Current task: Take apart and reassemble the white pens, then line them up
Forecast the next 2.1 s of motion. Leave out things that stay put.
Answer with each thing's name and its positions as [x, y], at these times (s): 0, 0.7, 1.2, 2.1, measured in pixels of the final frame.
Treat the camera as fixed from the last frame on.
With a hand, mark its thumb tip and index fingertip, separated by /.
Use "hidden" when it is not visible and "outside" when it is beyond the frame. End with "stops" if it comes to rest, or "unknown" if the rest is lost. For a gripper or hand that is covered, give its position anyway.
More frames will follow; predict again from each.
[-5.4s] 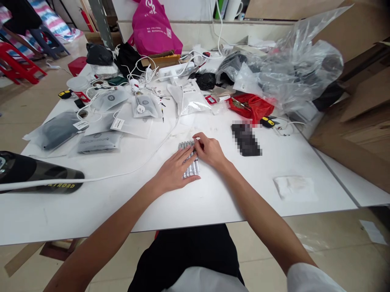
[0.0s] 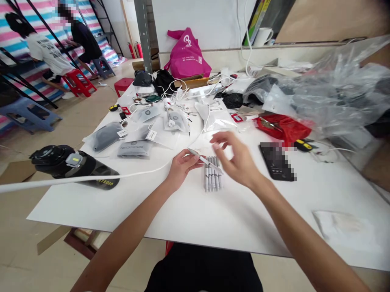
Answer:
right hand: [211, 152]/[210, 141] [211, 166]/[207, 165] [213, 166]/[209, 168] [210, 165]/[207, 177]

